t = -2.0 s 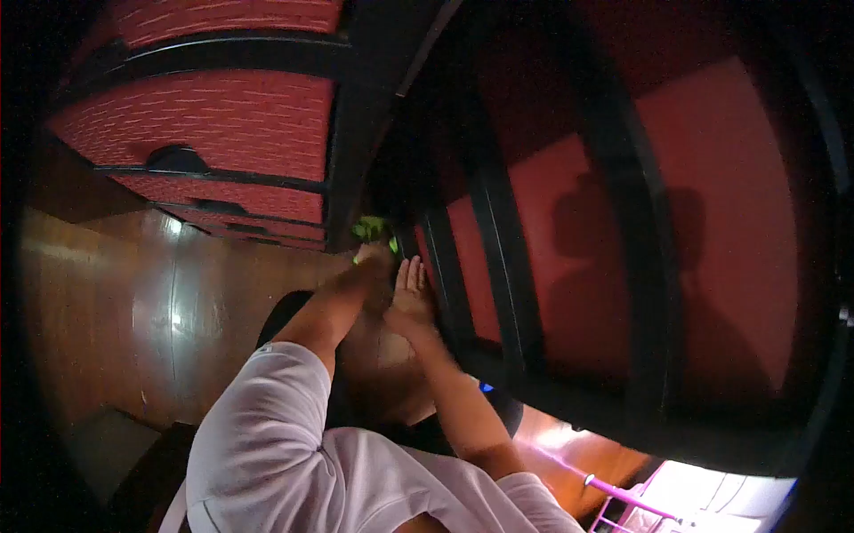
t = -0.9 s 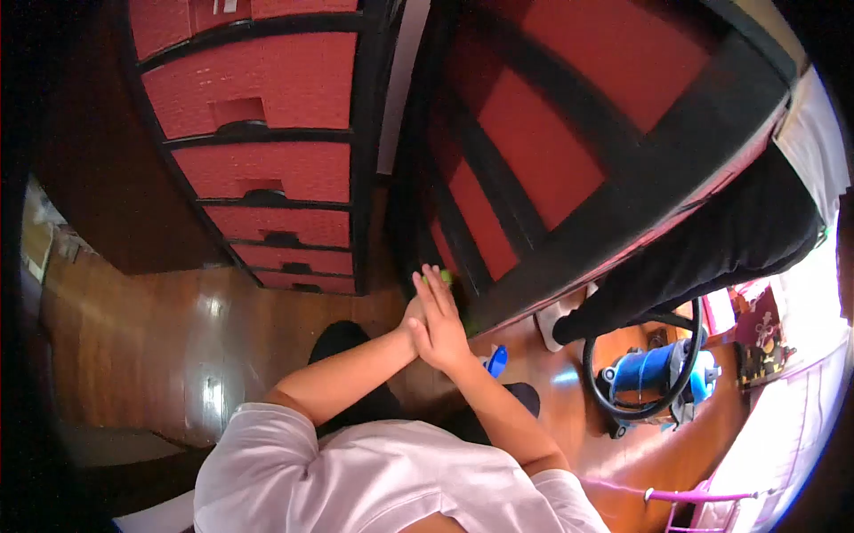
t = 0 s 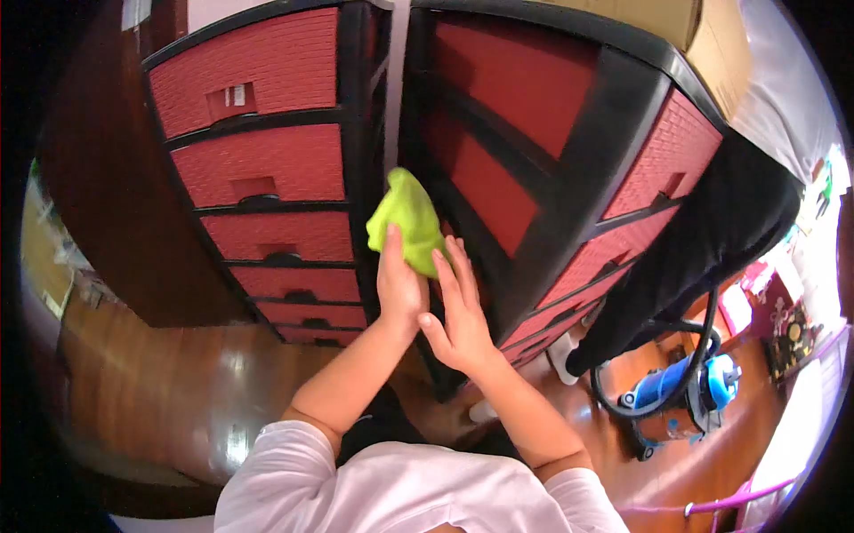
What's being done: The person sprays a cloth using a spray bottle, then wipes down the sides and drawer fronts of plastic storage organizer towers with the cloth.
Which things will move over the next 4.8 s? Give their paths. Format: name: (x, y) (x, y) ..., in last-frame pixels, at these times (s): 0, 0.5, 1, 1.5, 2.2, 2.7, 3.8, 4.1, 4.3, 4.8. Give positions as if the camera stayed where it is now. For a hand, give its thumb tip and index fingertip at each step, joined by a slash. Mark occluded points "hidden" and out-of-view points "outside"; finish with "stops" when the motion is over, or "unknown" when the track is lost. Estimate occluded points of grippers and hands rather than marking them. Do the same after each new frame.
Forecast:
lime green cloth: (406, 221) (429, 163) (539, 297) (591, 278) (605, 252) (598, 238) (545, 262) (564, 240) (632, 170) (510, 136)
red and black plastic drawer tower: (540, 213) (540, 213) (540, 213) (550, 210) (509, 218) (498, 203) (536, 204) stops
left hand: (403, 233)/(430, 218) (447, 183)/(434, 169) (524, 330)/(554, 287) (558, 336)/(565, 303) (493, 279)/(467, 232) (486, 243)/(464, 207) (543, 246)/(536, 227) (543, 187)/(534, 166) (498, 161)/(482, 127) (483, 174)/(465, 132)
right hand: (415, 315)/(439, 252) (430, 332)/(457, 259) (535, 369)/(594, 289) (572, 283)/(610, 267) (604, 258)/(614, 251) (594, 238)/(599, 235) (555, 271)/(549, 231) (609, 232)/(593, 218) (607, 181)/(615, 166) (486, 169)/(506, 138)

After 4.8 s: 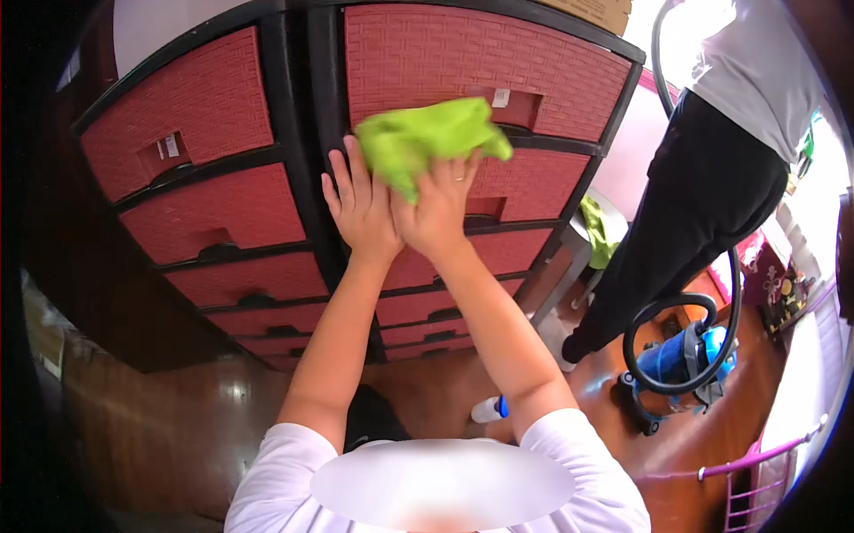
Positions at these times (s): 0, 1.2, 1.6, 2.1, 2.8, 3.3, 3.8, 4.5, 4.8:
lime green cloth: (427, 137) (597, 67) (404, 121) (405, 185) (549, 224) (549, 243) (441, 260) (464, 285) (487, 275)
left hand: (404, 185)/(376, 143) (370, 124)/(350, 59) (358, 166)/(343, 75) (390, 205)/(376, 132) unknown
right hand: (405, 179)/(422, 141) (544, 64)/(590, 44) (390, 178)/(382, 136) (375, 238)/(377, 206) (519, 232)/(542, 220) (532, 256)/(553, 242) (396, 278)/(412, 249) (436, 291)/(448, 275) (467, 289)/(476, 273)

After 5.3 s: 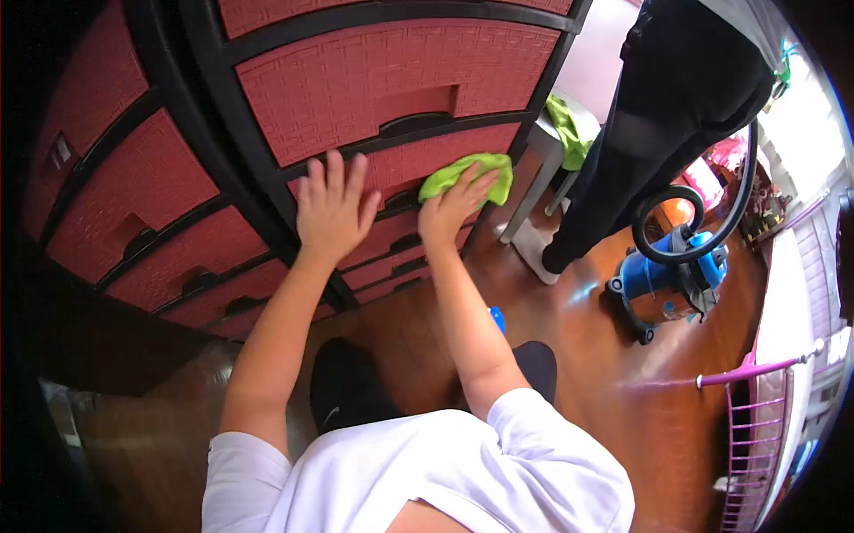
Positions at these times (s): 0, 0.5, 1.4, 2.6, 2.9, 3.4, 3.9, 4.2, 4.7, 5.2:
lime green cloth: (468, 175) (483, 204) (398, 253) (478, 259) (478, 234) (458, 234) (438, 254) (463, 253) (412, 277) (546, 97)
red woven-pattern plastic drawer: (396, 236) (396, 236) (396, 236) (433, 230) (428, 220) stops
left hand: (373, 197)/(360, 155) (378, 218)/(375, 183) (390, 236)/(392, 200) (403, 241)/(421, 209) (395, 228)/(414, 202) (398, 225)/(412, 201) (401, 227)/(412, 203) (402, 225)/(414, 201) (402, 228)/(412, 203) (433, 240)/(429, 200)
right hand: (429, 191)/(462, 163) (469, 204)/(496, 206) (396, 267)/(396, 245) (491, 257)/(496, 248) (475, 236)/(487, 225) (431, 243)/(451, 234) (426, 250)/(447, 252) (456, 250)/(460, 247) (426, 269)/(420, 261) (549, 101)/(561, 79)

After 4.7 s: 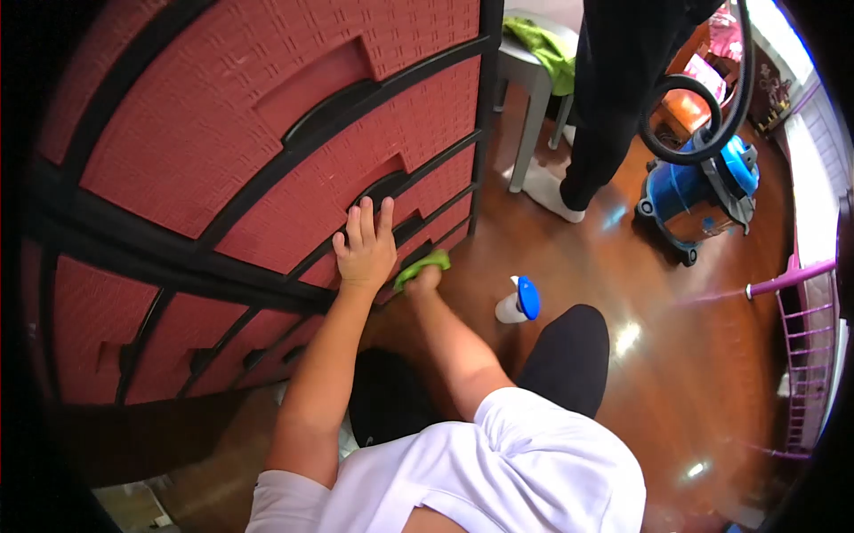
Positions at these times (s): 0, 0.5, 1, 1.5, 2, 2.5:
lime green cloth: (423, 265) (501, 13) (490, 5) outside (478, 14) (465, 303)
left hand: (385, 228)/(384, 198) (422, 235)/(397, 193) (563, 37)/outside (543, 16)/outside (517, 150)/(509, 122) (450, 269)/(456, 267)
right hand: (435, 253)/(426, 245) (507, 16)/outside (501, 7)/outside outside (487, 3)/(460, 2) (508, 281)/(515, 260)

